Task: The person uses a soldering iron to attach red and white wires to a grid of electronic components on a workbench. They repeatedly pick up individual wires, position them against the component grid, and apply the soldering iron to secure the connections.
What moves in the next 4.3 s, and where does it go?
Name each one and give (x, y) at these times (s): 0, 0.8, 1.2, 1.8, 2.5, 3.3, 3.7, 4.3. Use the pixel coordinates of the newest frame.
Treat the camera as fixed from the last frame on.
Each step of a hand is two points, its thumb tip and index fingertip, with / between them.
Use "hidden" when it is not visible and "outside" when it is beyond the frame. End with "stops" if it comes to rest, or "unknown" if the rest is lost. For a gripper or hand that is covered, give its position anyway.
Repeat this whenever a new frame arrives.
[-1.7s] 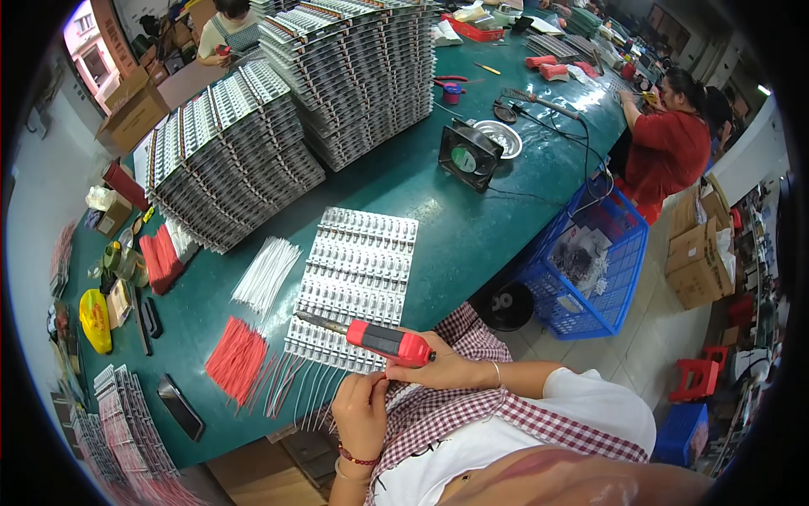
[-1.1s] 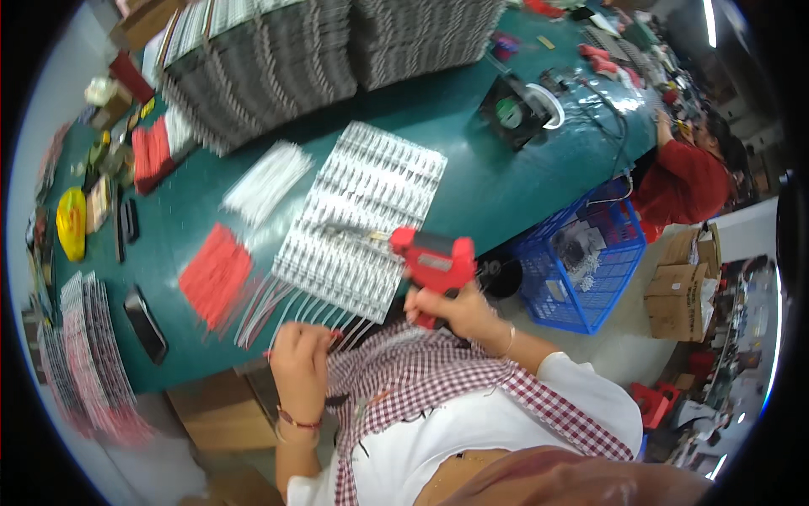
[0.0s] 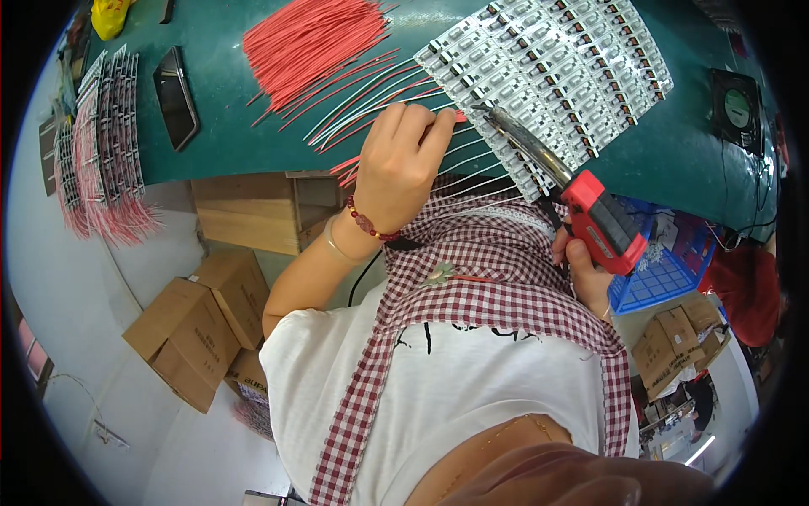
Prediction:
red soldering gun: (597, 215) (595, 218) (586, 204) (586, 206) (602, 213) (607, 225) (595, 223) (608, 235)
small bunch of red wires: (393, 147) (395, 143) (383, 134) (385, 135) (384, 134) (401, 152) stops
left hand: (432, 135)/(450, 110) (437, 131)/(452, 110) (426, 120)/(440, 99) (434, 124)/(439, 104) (430, 117)/(440, 101) (444, 139)/(459, 121) (453, 141)/(460, 120) (448, 140)/(466, 122)
right hand: (566, 244)/(563, 213) (560, 247)/(557, 223) (551, 233)/(555, 204) (550, 235)/(555, 208) (567, 241)/(569, 198) (587, 258)/(575, 234) (568, 254)/(563, 221) (581, 267)/(567, 248)

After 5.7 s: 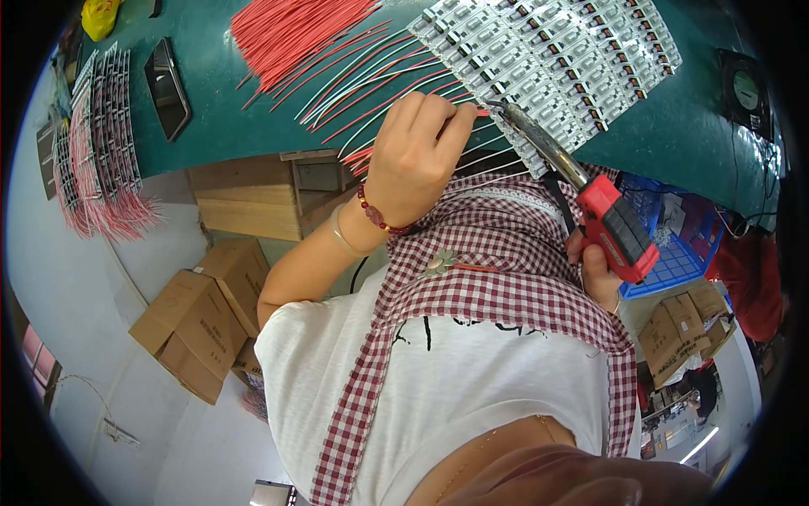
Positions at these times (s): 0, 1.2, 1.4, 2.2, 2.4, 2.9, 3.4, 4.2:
red soldering gun: (612, 220) (610, 227) (611, 230) (618, 233) (619, 238) (609, 236) (614, 239) (716, 258)
left hand: (457, 130)/(468, 108) (460, 132)/(478, 114) (461, 131)/(478, 114) (460, 128)/(474, 115) (462, 134)/(479, 118) (468, 144)/(485, 125) (467, 141)/(486, 123) (457, 138)/(477, 125)
right hand: (578, 251)/(580, 213) (579, 258)/(581, 220) (577, 261)/(582, 219) (585, 263)/(577, 240) (592, 267)/(583, 224) (583, 263)/(579, 233) (583, 265)/(577, 242) (701, 283)/(692, 229)

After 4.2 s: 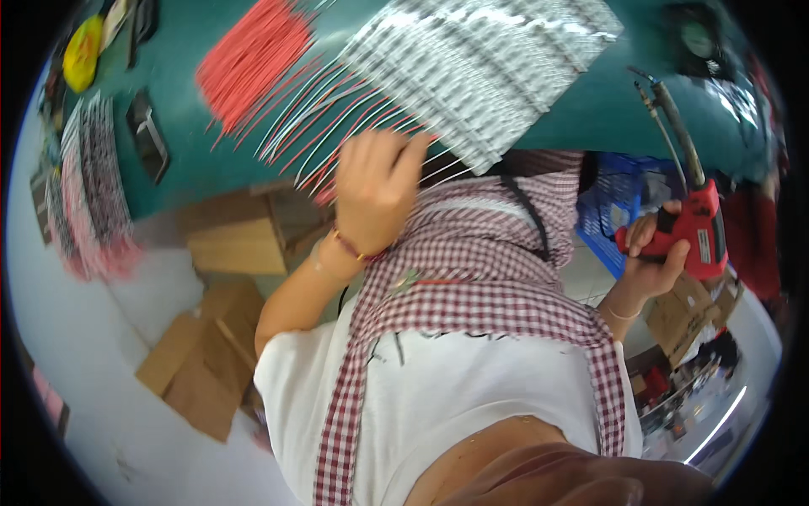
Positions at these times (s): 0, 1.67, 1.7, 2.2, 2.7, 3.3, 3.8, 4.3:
red soldering gun: (699, 221) (740, 203) (740, 203) (634, 195) (596, 222) (597, 228) (598, 233) (590, 223)
small bunch of red wires: (374, 167) (485, 197) (486, 202) (431, 176) (418, 164) (414, 166) (413, 168) (406, 161)
left hand: (408, 154)/(424, 138) (484, 172)/(487, 181) (487, 181)/(488, 189) (452, 171)/(464, 161) (446, 159)/(461, 146) (451, 160)/(462, 149) (450, 162)/(462, 150) (439, 150)/(449, 142)
right hand: (687, 250)/(668, 198) (732, 198)/(723, 177) (731, 198)/(722, 176) (626, 230)/(604, 190) (575, 248)/(564, 232) (562, 252)/(562, 247) (564, 255)/(562, 247) (560, 244)/(557, 243)

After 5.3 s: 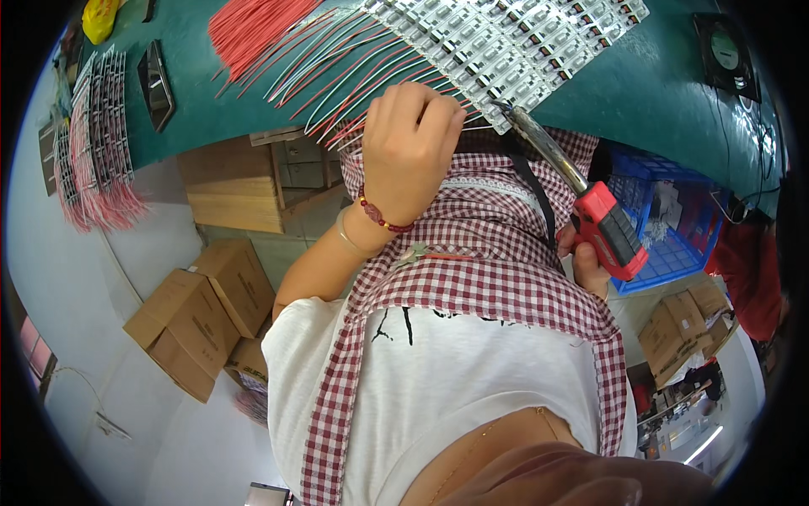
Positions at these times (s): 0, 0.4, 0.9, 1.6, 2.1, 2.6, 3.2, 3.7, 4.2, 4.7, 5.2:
red soldering gun: (605, 224) (604, 234) (597, 235) (609, 234) (631, 219) (625, 226) (602, 228) (602, 233) (639, 219) (650, 213) (675, 158)
single red wire: hidden hidden hidden hidden (307, 21) (445, 116) (451, 130) (448, 139) (444, 148) (444, 148) hidden
left hand: (452, 114)/(453, 111) (472, 125)/(467, 120) (473, 123)/(470, 119) (467, 118)/(462, 107) (307, 21)/(301, 20) (466, 126)/(470, 121) (474, 131)/(473, 130) unknown
right hand: (571, 247)/(564, 233) (573, 254)/(564, 242) (563, 252)/(561, 238) (578, 254)/(567, 241) (610, 246)/(599, 200) (608, 255)/(595, 207) (579, 251)/(567, 231) (578, 255)/(568, 238) (622, 245)/(604, 204) (635, 235)/(619, 199) (670, 190)/(643, 155)

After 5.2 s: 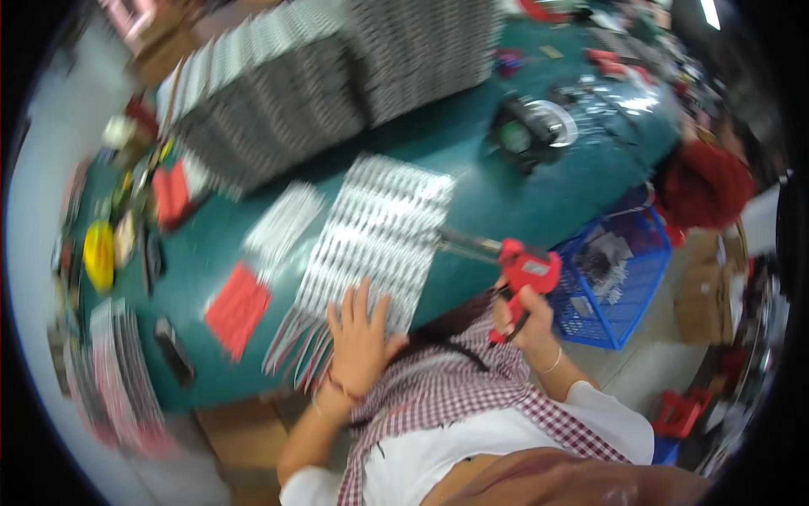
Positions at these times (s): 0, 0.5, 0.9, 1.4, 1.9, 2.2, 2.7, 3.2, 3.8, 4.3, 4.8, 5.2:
red soldering gun: (523, 264) (534, 261) (513, 259) (523, 258) (524, 250) (514, 246) (513, 237) (515, 237) (521, 240) (526, 244) (530, 238) (523, 220)
white component grid panel: (377, 243) (377, 243) (377, 243) (377, 243) (377, 243) (377, 243) (377, 243) (377, 243) (377, 243) (377, 243) (380, 272) (377, 286)
left hand: (398, 337)/(381, 297) (400, 349)/(396, 311) (428, 345)/(436, 333) (421, 342)/(419, 345) (408, 339)/(408, 340) (407, 338)/(405, 345) (398, 339)/(395, 346) (398, 340)/(395, 348) (393, 346)/(396, 311) (391, 352)/(395, 319) (401, 362)/(402, 327) (366, 323)/(364, 299)
right hand: (532, 287)/(504, 284) (538, 282)/(510, 279) (517, 284)/(491, 277) (523, 280)/(498, 275) (523, 272)/(499, 270) (516, 269)/(491, 266) (515, 259)/(491, 258) (518, 256)/(492, 257) (522, 259)/(497, 259) (527, 261)/(504, 259) (534, 252)/(503, 249) (529, 235)/(497, 233)

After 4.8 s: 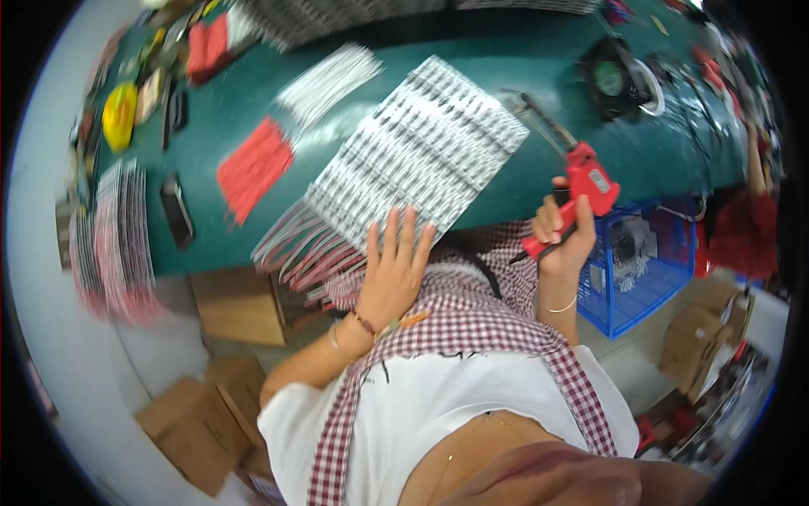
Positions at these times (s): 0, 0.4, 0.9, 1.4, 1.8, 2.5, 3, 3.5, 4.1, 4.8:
red soldering gun: (588, 177) (586, 155) (593, 157) (596, 157) (587, 155) (574, 173) (467, 183) (467, 200) (477, 198) (482, 193)
white component grid panel: (417, 158) (407, 172) stops
small bunch of white wires: hidden hidden (329, 75) (312, 67) (311, 82) (286, 114) (297, 205) (303, 204) (307, 200) (307, 195)
left hand: (413, 261)/(425, 224) (388, 209)/(392, 182) (355, 80)/(347, 74) (317, 49)/(316, 48) (315, 78)/(325, 64) (293, 130)/(298, 118) (325, 189)/(335, 170) (328, 189)/(339, 169) (334, 184)/(345, 166) (339, 179)/(348, 164)
right hand: (587, 194)/(556, 177) (588, 173)/(555, 157) (595, 175)/(564, 159) (596, 175)/(565, 157) (587, 176)/(555, 159) (574, 201)/(537, 180) (449, 214)/(451, 201) (445, 231)/(451, 225) (450, 237)/(460, 224) (457, 224)/(465, 206)

